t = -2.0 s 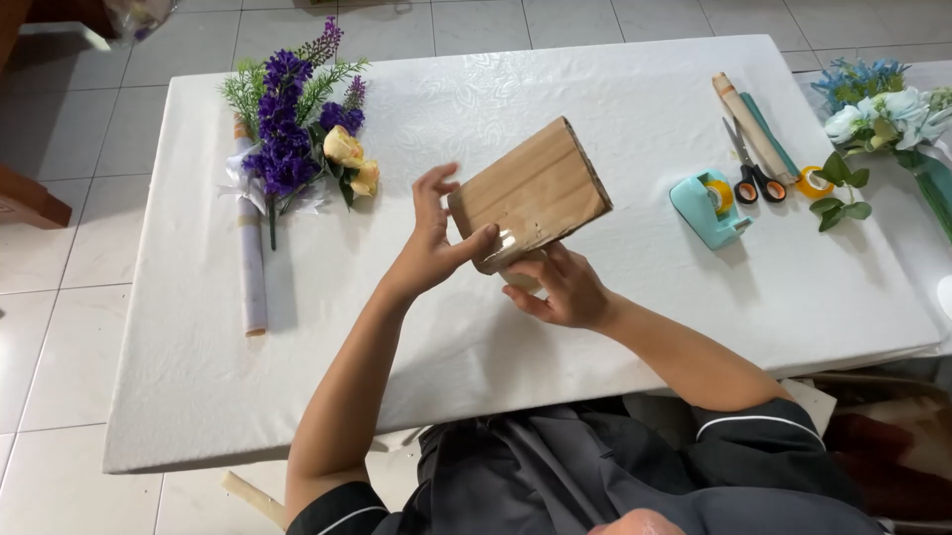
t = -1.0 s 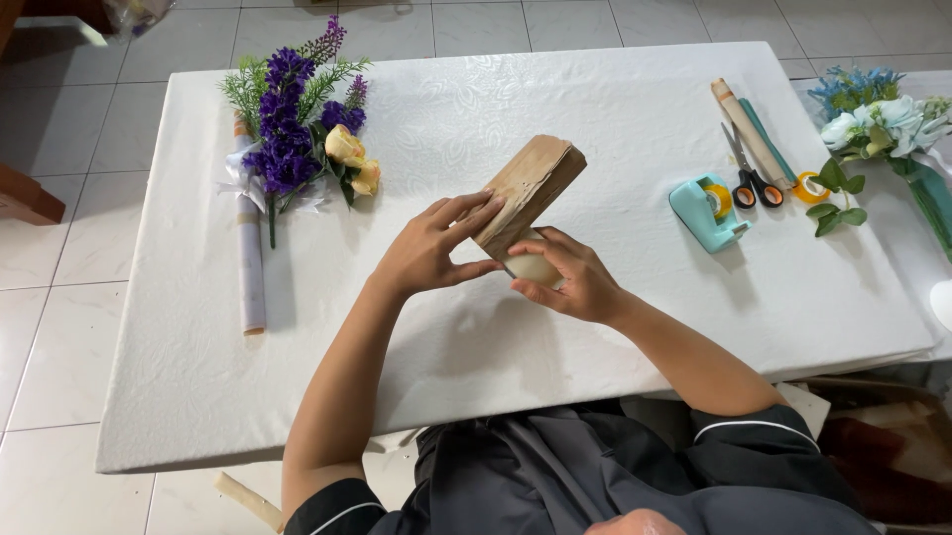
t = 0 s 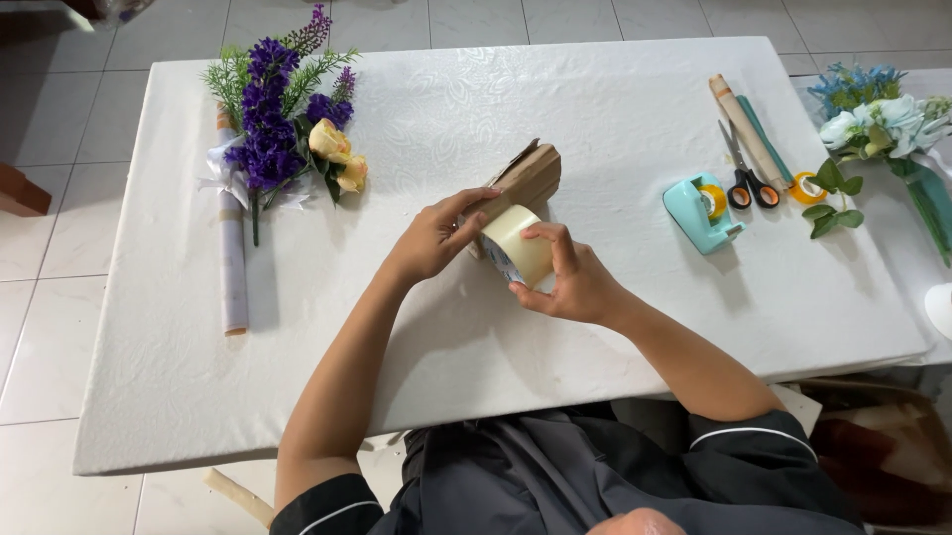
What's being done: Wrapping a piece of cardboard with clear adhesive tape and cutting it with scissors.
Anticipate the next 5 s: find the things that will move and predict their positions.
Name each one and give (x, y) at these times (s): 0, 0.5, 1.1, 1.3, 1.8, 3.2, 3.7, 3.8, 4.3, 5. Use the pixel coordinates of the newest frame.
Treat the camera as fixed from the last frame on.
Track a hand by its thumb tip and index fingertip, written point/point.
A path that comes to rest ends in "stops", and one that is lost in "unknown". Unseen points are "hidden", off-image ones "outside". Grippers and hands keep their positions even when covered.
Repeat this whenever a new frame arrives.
folded brown cardboard: (518, 186) (523, 188) (518, 188) (516, 190) (516, 186) (493, 156) (487, 153) (485, 154) (476, 162) (468, 168)
wide clear tape roll: (518, 245) (523, 250) (523, 245) (524, 247) (526, 248) (523, 244) (530, 262) (530, 263) (532, 261) (528, 247)
left hand: (488, 213)/(499, 191) (493, 223)/(504, 198) (482, 260)/(500, 200) (491, 255)/(498, 202) (491, 243)/(495, 199) (478, 209)/(454, 167) (468, 201)/(432, 157) (467, 202)/(431, 158) (470, 205)/(437, 169) (464, 215)/(432, 165)
right hand: (518, 292)/(531, 235) (520, 296)/(528, 247) (517, 283)/(528, 233) (521, 274)/(530, 230) (520, 276)/(537, 233) (530, 282)/(530, 240) (544, 279)/(515, 238) (546, 280)/(516, 238) (544, 271)/(525, 237) (530, 268)/(515, 223)

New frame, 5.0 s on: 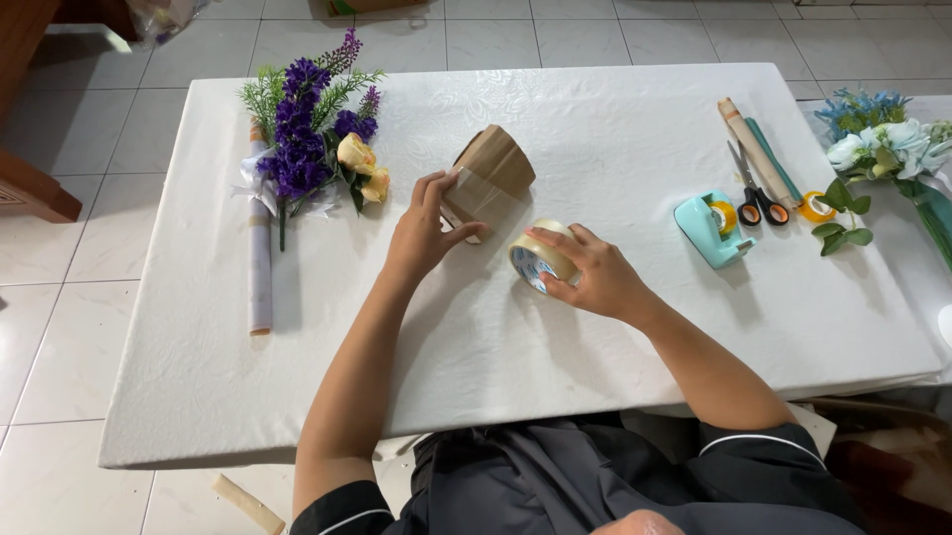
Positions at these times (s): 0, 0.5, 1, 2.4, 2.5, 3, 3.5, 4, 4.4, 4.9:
folded brown cardboard: (488, 181) (483, 187) (483, 191) (487, 187) (487, 188) (495, 189) (499, 191) (523, 206) stops
wide clear tape roll: (544, 257) (539, 250) (535, 245) (544, 244) (543, 244) (544, 246) (550, 243) (572, 237) (574, 240) (561, 253)
left hand: (482, 226)/(454, 178) (478, 232)/(441, 193) (481, 237)/(439, 196) (493, 195)/(457, 210) (497, 202)/(454, 214) (504, 211)/(449, 192) (510, 262)/(493, 194) (519, 270)/(526, 210) (516, 255)/(507, 208) (505, 252)/(497, 205)
right hand: (546, 277)/(532, 234) (544, 269)/(534, 222) (548, 266)/(528, 225) (559, 264)/(529, 223) (559, 263)/(530, 222) (559, 264)/(543, 219) (563, 263)/(550, 216) (581, 255)/(583, 213) (580, 257)/(589, 221) (568, 271)/(574, 237)

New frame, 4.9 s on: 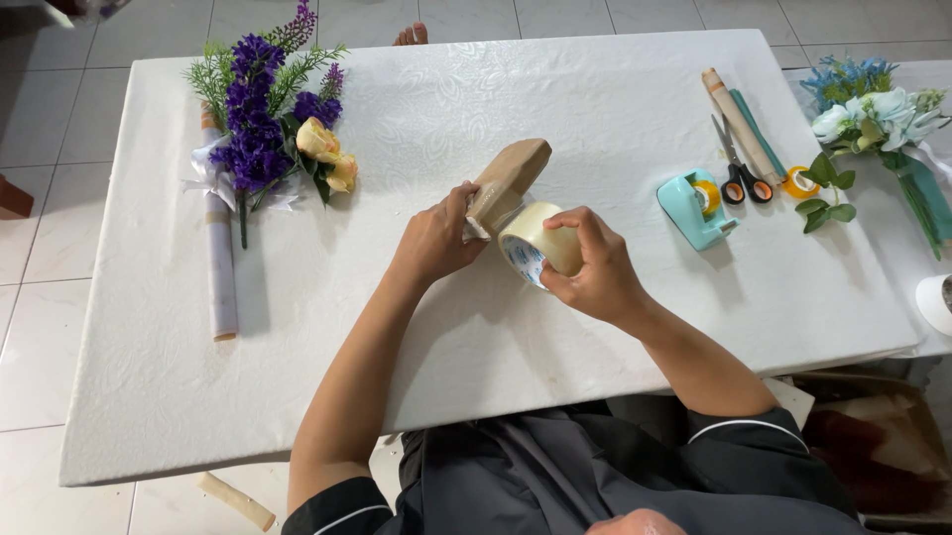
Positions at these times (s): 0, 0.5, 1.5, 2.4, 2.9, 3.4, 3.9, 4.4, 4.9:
folded brown cardboard: (503, 187) (487, 179) (487, 176) (484, 173) (479, 182) (483, 191) (497, 200) (512, 202) (514, 202)
wide clear tape roll: (540, 244) (519, 266) (504, 255) (514, 262) (504, 249) (507, 258) (528, 255) (538, 263) (535, 269)
left hand: (482, 241)/(472, 191) (472, 230)/(455, 187) (481, 214)/(448, 177) (457, 202)/(451, 169) (445, 195)/(429, 172) (444, 213)/(450, 197) (460, 230)/(465, 201) (475, 234)/(484, 209) (479, 238)/(482, 215)
right hand: (548, 262)/(553, 227) (516, 284)/(522, 245) (504, 299)/(501, 231) (510, 285)/(513, 234) (506, 283)/(504, 226) (508, 290)/(511, 223) (529, 290)/(525, 220) (543, 299)/(540, 228) (535, 302)/(527, 253)

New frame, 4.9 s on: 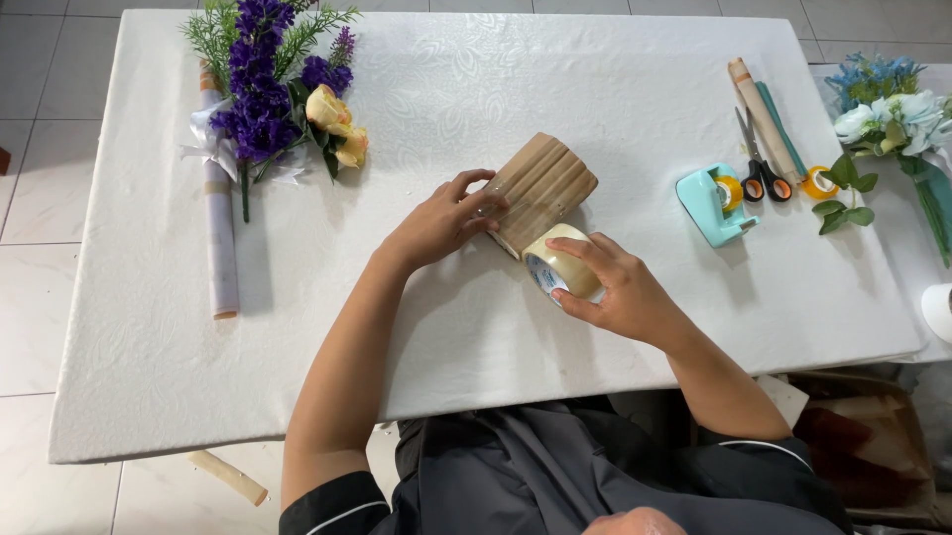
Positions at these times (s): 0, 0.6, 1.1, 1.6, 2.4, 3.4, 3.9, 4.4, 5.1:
folded brown cardboard: (537, 190) (542, 193) (553, 189) (553, 189) (559, 182) (553, 186) (519, 200) (498, 252) (528, 272)
wide clear tape roll: (562, 263) (569, 264) (576, 260) (585, 256) (585, 256) (585, 256) (585, 256) (588, 224) (574, 195)
black and orange scissors: (756, 162) (756, 162) (756, 162) (756, 162) (760, 160) (763, 168) (717, 228) (623, 194) (602, 149)
left hand: (498, 226)/(502, 202) (484, 218)/(501, 204) (521, 234)/(537, 199) (517, 254)/(539, 198) (519, 254)/(544, 209) (519, 249)/(537, 199) (520, 262)/(515, 224) (559, 315)/(516, 291) (554, 270)/(551, 240)
right hand: (556, 296)/(551, 245) (560, 294)/(556, 246) (560, 297)/(564, 244) (695, 254)/(702, 239) (781, 186)/(793, 187) (776, 181)/(771, 190) (699, 249)/(713, 199) (599, 220)/(624, 193) (585, 167)/(600, 152)

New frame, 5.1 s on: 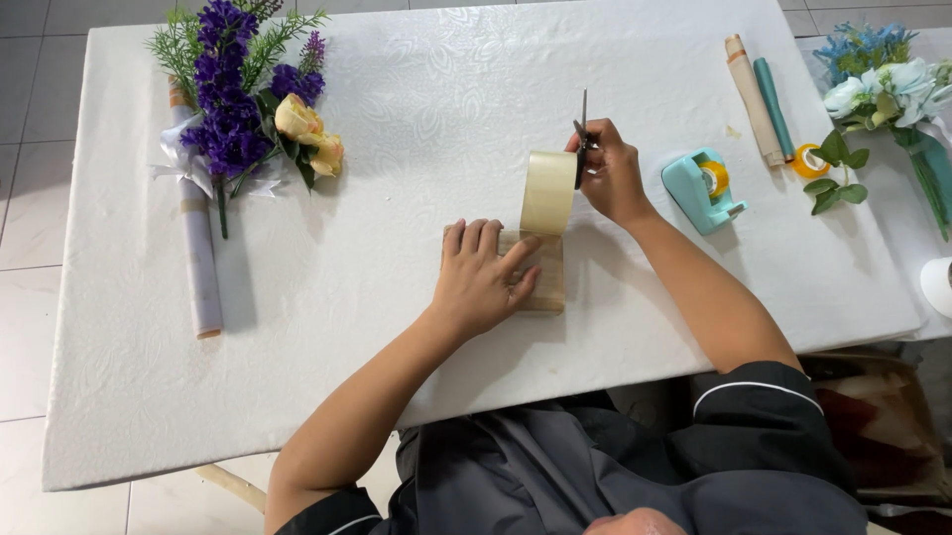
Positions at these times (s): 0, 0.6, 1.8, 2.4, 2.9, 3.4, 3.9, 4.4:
wide clear tape roll: (549, 193) (558, 174) (568, 158) (561, 152) (561, 151) (555, 151) stops
black and orange scissors: (582, 141) (593, 130) (612, 108) (665, 227) (606, 220) (589, 207) stops
left hand: (537, 269)/(533, 239) (538, 265)/(520, 224) (575, 166)/(520, 140) (564, 156)/(521, 141) (577, 159)/(517, 142) (577, 156)/(522, 143) (575, 153)/(519, 141) (570, 154)/(514, 141)
right hand: (565, 161)/(578, 144) (578, 148)/(589, 128) (589, 151)/(608, 109) (686, 266)/(664, 248) (627, 265)/(611, 236) (609, 250)/(597, 224) (614, 245)/(611, 228) (609, 248)/(616, 230)

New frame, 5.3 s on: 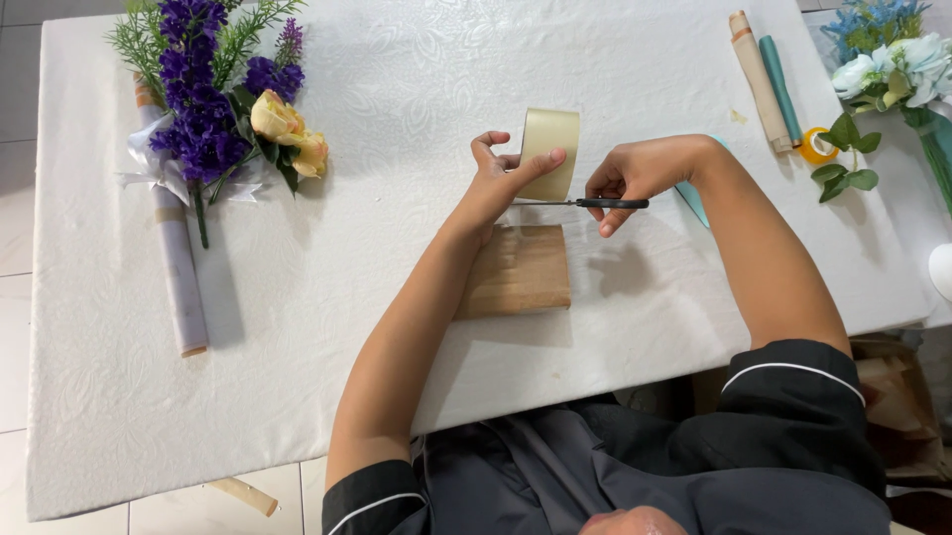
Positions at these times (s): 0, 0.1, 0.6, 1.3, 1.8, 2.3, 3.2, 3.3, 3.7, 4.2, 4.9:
folded brown cardboard: (516, 270) (516, 270) (516, 270) (516, 270) (513, 271) (544, 246) (532, 245) stops
wide clear tape roll: (549, 153) (550, 153) (531, 132) (510, 116) (513, 119) (521, 86) (571, 133) (592, 163) (625, 226) (666, 158) (665, 158)
black and orange scissors: (579, 202) (579, 202) (600, 187) (624, 190) stops
left hand: (567, 158)/(503, 138) (568, 159)/(504, 139) (549, 142)/(489, 129) (529, 124)/(471, 119) (533, 129)/(475, 122) (520, 106)/(479, 83) (586, 145)/(529, 122) (605, 178)/(550, 141) (631, 245)/(588, 179) (554, 139)/(587, 159) (606, 181)/(611, 177)
right hand: (596, 244)/(606, 223) (597, 246)/(607, 225) (607, 233)/(616, 195) (540, 269)/(521, 236) (535, 274)/(522, 225) (564, 259)/(584, 197) (609, 195)/(613, 174) (629, 190)/(648, 157) (618, 209)/(627, 164) (684, 157)/(689, 123) (696, 149)/(712, 114)

